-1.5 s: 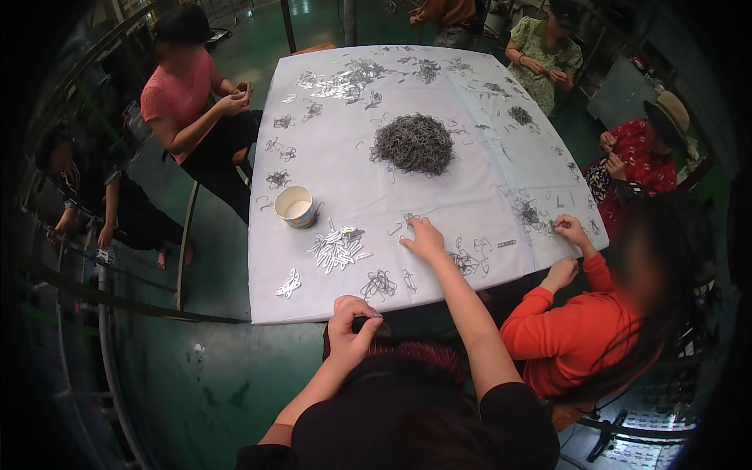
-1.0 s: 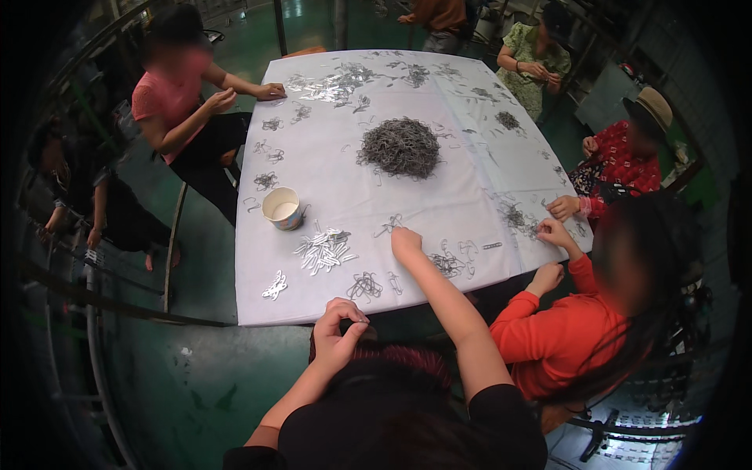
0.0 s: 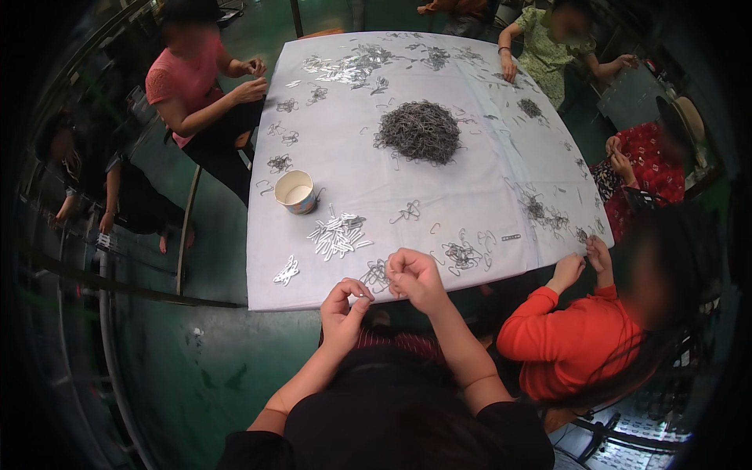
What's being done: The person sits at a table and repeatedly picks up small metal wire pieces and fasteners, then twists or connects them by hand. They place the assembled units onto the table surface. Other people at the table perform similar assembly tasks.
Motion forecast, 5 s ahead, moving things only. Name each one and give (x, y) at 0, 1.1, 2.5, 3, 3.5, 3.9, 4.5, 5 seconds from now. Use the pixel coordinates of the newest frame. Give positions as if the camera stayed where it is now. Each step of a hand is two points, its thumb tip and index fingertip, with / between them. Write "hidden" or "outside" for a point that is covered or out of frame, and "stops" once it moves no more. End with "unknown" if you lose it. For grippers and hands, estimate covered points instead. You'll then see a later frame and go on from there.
chain of wire hooks and metal plates: (367, 301) (369, 304) (375, 289) (381, 295) (406, 295) (426, 293) (418, 290) (400, 290)
small bent wire hook: (389, 277) (373, 296) hidden hidden hidden hidden hidden hidden
left hand: (368, 299)/(361, 298) (368, 301)/(361, 299) (374, 290)/(374, 283) (348, 245)/(338, 228) (347, 239)/(344, 229) (361, 224)/(360, 218) (398, 244)/(397, 242) (402, 261)/(399, 261)
right hand: (393, 276)/(399, 276) (377, 292)/(381, 294) (376, 288)/(377, 282) (391, 285)/(392, 284) (440, 270)/(435, 267) (461, 273)/(456, 269) (437, 267)/(430, 266) (407, 274)/(402, 273)

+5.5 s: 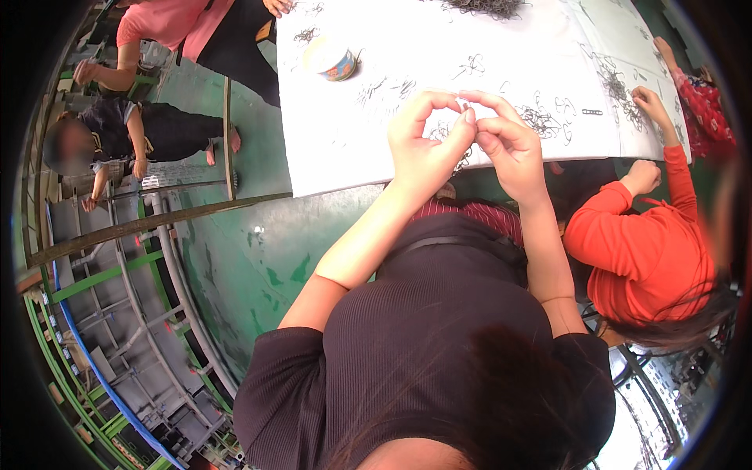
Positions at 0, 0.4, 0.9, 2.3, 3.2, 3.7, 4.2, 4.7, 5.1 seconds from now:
chain of wire hooks and metal plates: (464, 159) (471, 157) (480, 155) (438, 176) (475, 158) (480, 166) (475, 176) (462, 181) (465, 176)
flat silver metal plate: (462, 105) (483, 94) (428, 134) hidden hidden hidden hidden hidden hidden
small bent wire hook: hidden hidden hidden (472, 62) (481, 145) (486, 157) (480, 163) hidden hidden
left hand: (467, 115)/(459, 111) (479, 104)/(472, 100) (444, 141)/(442, 131) (439, 175)/(442, 165) (467, 162)/(473, 156) (471, 165)/(476, 160) (464, 172)/(472, 165) (410, 150)/(424, 136) (464, 141)/(487, 127)
right hand: (479, 131)/(470, 130) (486, 129)/(474, 122) (504, 133)/(493, 129) (479, 65)/(484, 63) (487, 157)/(490, 153) (490, 167)/(489, 165) (479, 167)/(483, 166) (471, 177)/(477, 172) (476, 174)/(480, 171)

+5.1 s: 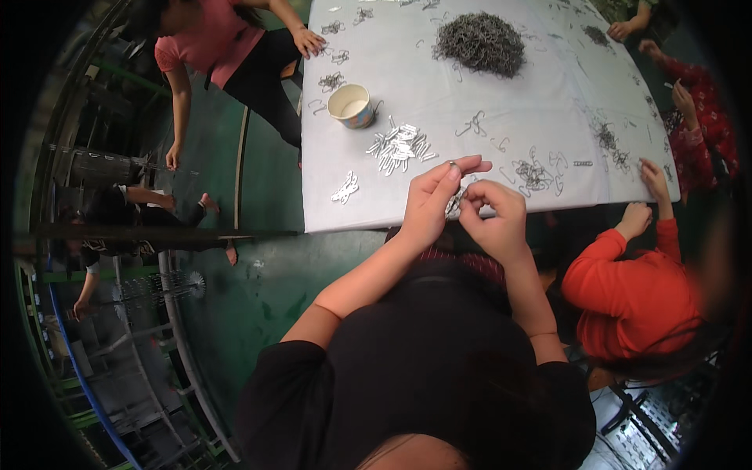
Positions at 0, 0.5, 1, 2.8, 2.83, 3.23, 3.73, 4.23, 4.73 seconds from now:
chain of wire hooks and metal plates: (455, 202) (437, 206) (382, 187) (411, 177) (412, 178) (417, 177) (415, 186) (380, 186) (376, 175)
flat silver metal plate: hidden hidden hidden hidden hidden (395, 129) (417, 152) (371, 175) (375, 166)
left hand: (454, 167)/(477, 159) (445, 197)/(456, 187) (388, 181)/(407, 181) (388, 153)/(383, 147) (387, 152)/(382, 148) (394, 133)/(393, 137) (413, 158)/(408, 155) (374, 177)/(368, 174) (383, 167)/(376, 166)
right hand: (466, 202)/(469, 199) (443, 213)/(446, 197) (467, 127)/(467, 127) (433, 165)/(429, 153) (432, 166)/(428, 155) (426, 165)/(425, 156) (420, 178)/(419, 172) (471, 115)/(471, 114) (471, 104)/(472, 107)

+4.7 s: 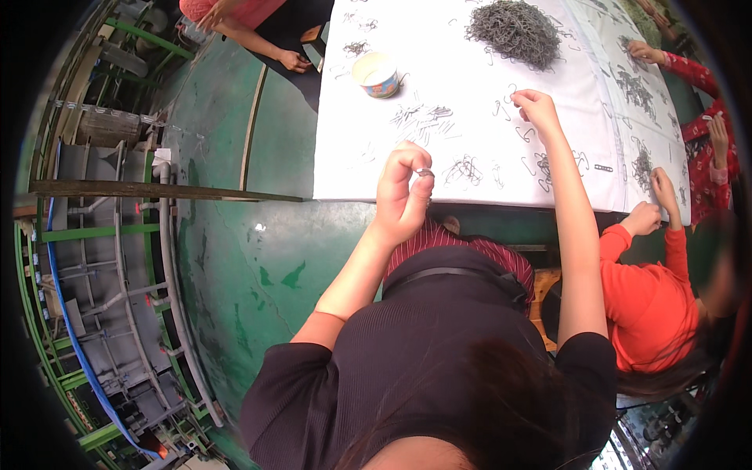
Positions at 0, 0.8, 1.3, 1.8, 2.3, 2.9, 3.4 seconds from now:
chain of wire hooks and metal plates: (425, 182) (442, 197) (478, 237) (414, 237) (443, 327) outside outside
flat silver metal plate: (424, 172) (445, 188) hidden hidden hidden hidden hidden
small bent wire hook: (512, 92) (461, 165) hidden hidden hidden hidden hidden
left hand: (433, 175)/(425, 171) (445, 193)/(441, 184) (447, 183)/(442, 180) (499, 242)/(503, 239) (517, 303)/(514, 304) (479, 403)/(478, 409) (455, 395)/(460, 412)
right hand: (512, 98)/(512, 100) (464, 181)/(466, 180) (525, 241)/(535, 240) (477, 350)/(499, 359) outside unknown

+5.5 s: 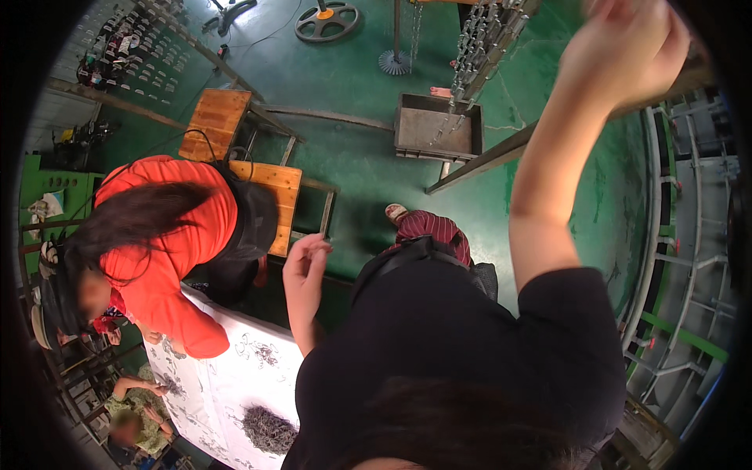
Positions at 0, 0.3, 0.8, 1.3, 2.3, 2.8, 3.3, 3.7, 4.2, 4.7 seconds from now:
chain of wire hooks and metal plates: (484, 70) (484, 70) (517, 66) (495, 78) hidden hidden hidden hidden hidden hidden
slotted silver metal piece: hidden (448, 165) (458, 136) (457, 137) (312, 265) (303, 303) (315, 315) (286, 290) (280, 275) (291, 261)
left hand: (326, 252)/(323, 236) (356, 251)/(351, 245) (367, 298)/(364, 301) (372, 296)/(369, 299) (364, 358)/(360, 357) (357, 392)/(358, 410) (362, 390)/(368, 410) (363, 390)/(366, 411) (284, 425)/(272, 443) (270, 423)/(253, 433)

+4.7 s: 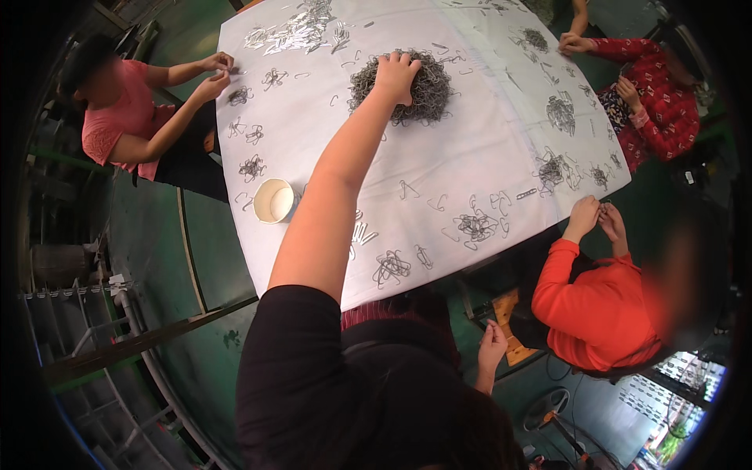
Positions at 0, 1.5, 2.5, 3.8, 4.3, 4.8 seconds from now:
large tangled clump of wire hooks: (401, 87) (404, 107) (397, 108) (397, 78) (397, 78) hidden
left hand: (404, 98)/(415, 66) (395, 95)/(403, 77) (379, 86)/(388, 67) (364, 79)/(345, 54) (410, 160)/(408, 139) (431, 177)/(434, 145)
right hand: (490, 326)/(487, 321) (493, 332)/(492, 326) (504, 332)/(502, 327) (490, 325)/(489, 319) (486, 325)/(484, 319) (483, 325)/(481, 319)

